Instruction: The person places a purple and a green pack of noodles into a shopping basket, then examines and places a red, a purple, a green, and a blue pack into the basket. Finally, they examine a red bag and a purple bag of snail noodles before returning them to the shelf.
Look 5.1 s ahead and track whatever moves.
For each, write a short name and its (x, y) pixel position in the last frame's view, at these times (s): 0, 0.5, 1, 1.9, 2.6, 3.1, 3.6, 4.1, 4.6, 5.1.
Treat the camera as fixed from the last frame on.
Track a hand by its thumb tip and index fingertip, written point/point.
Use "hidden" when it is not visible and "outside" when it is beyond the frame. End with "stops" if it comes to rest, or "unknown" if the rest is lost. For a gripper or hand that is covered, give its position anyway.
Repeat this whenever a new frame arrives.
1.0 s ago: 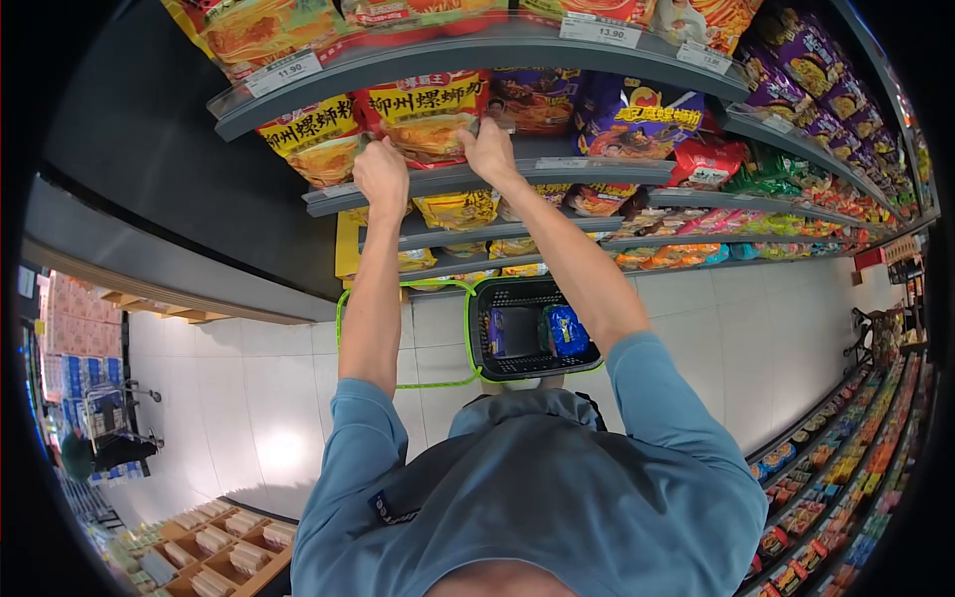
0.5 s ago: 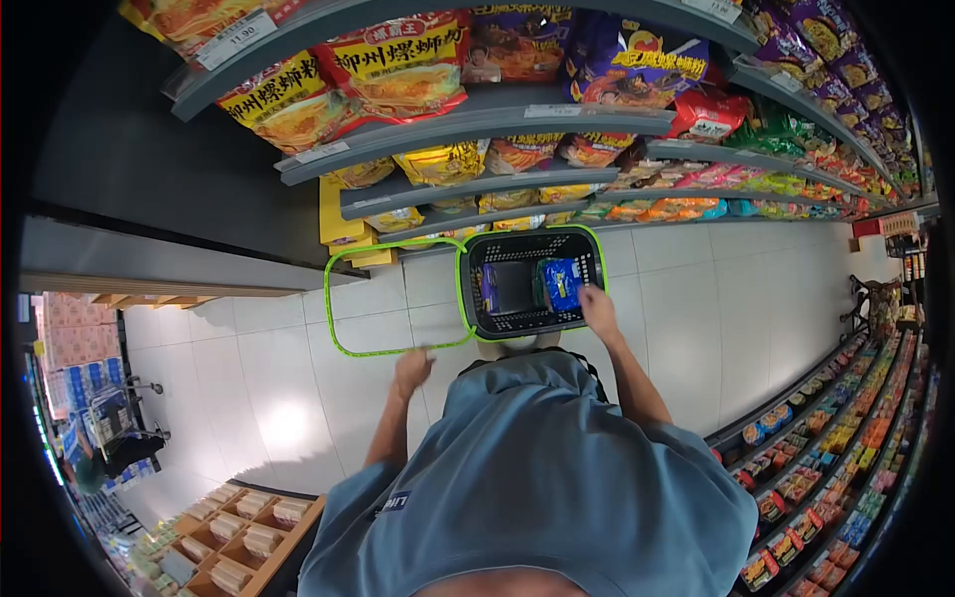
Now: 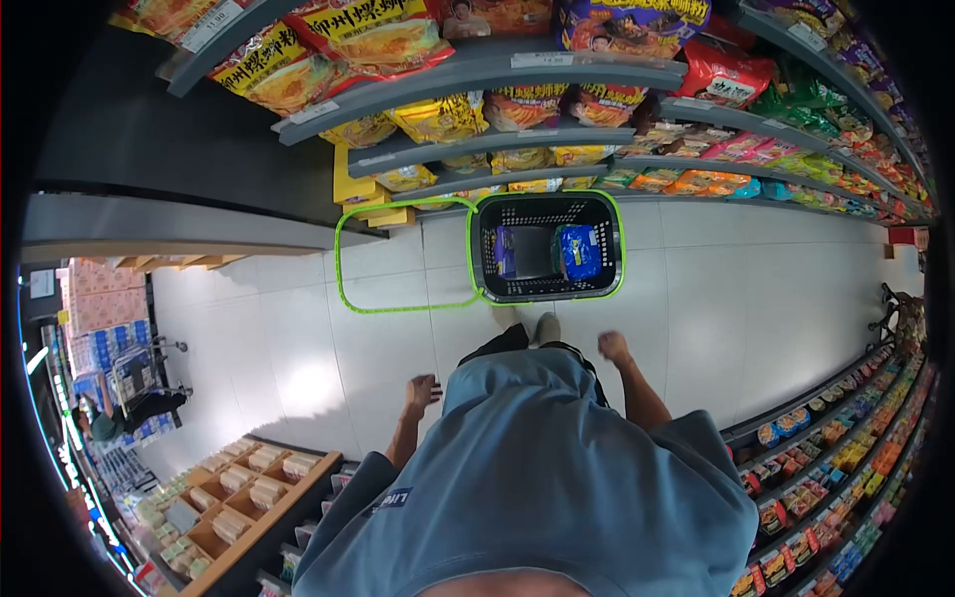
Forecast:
purple bag of snail noodles: (503, 251) (503, 251) (501, 246) (554, 235) (549, 248) (511, 187) (515, 148) (537, 120) (566, 119) (563, 116)
left hand: (433, 377)/(435, 380) (446, 416)/(451, 420) (432, 339)/(435, 343) (452, 360)/(446, 352) (463, 283)/(481, 254) (423, 268)/(422, 232) (428, 263)/(419, 207) (413, 229)/(426, 227) (446, 220)/(474, 217) (446, 218)/(471, 209)
right hand: (598, 337)/(599, 345) (530, 285)/(526, 283) (498, 266)/(506, 259) (576, 239)/(581, 238) (675, 211)/(645, 187) (519, 294)/(543, 249) (535, 267)/(569, 216) (558, 246)/(592, 191) (581, 237)/(609, 188) (582, 232)/(610, 183)

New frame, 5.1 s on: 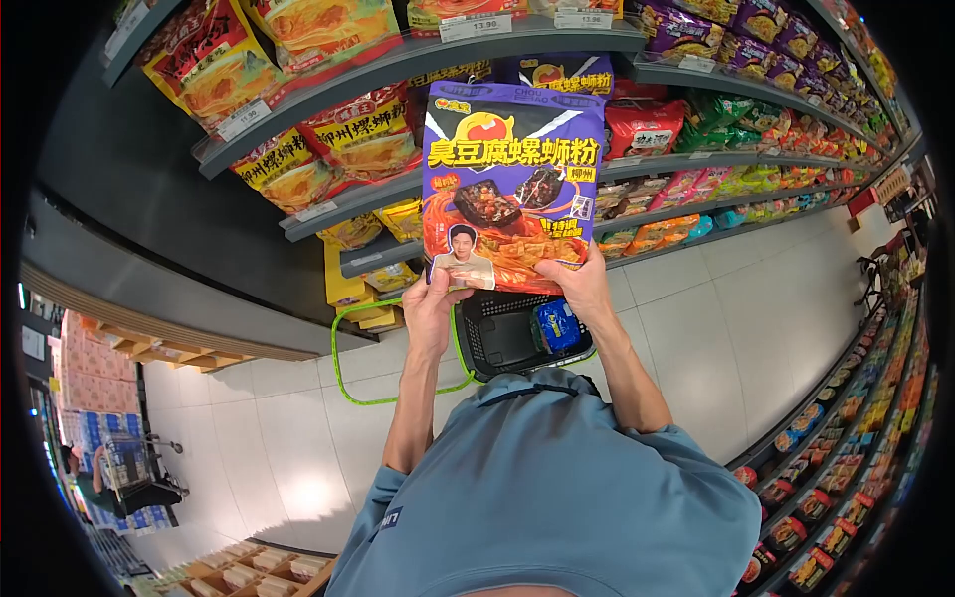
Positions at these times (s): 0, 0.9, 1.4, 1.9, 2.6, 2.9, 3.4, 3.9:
purple bag of snail noodles: (512, 188) (508, 191) (507, 194) (508, 198) (481, 173) (463, 135) (456, 113) (441, 115)
left hand: (440, 274)/(457, 267) (452, 277)/(452, 259) (454, 278)/(453, 263) (458, 280)/(459, 265) (446, 233)/(446, 228) (429, 181)/(431, 183) (429, 153)/(422, 135) (427, 155)/(406, 147)
right hand: (538, 264)/(553, 229) (542, 262)/(557, 228) (544, 262)/(556, 230) (546, 263)/(558, 235) (524, 220)/(534, 191) (502, 165)/(513, 145) (488, 133)/(505, 109) (480, 124)/(495, 109)

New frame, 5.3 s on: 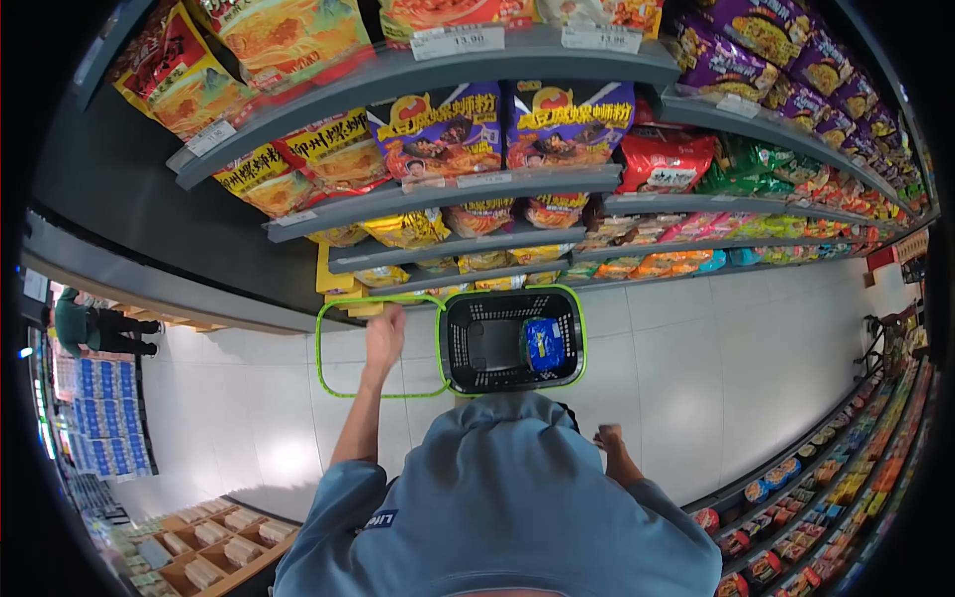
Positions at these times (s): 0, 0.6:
left hand: (402, 320)/(399, 315) (428, 476)/(425, 478)
right hand: (599, 426)/(596, 426) (582, 390)/(579, 389)

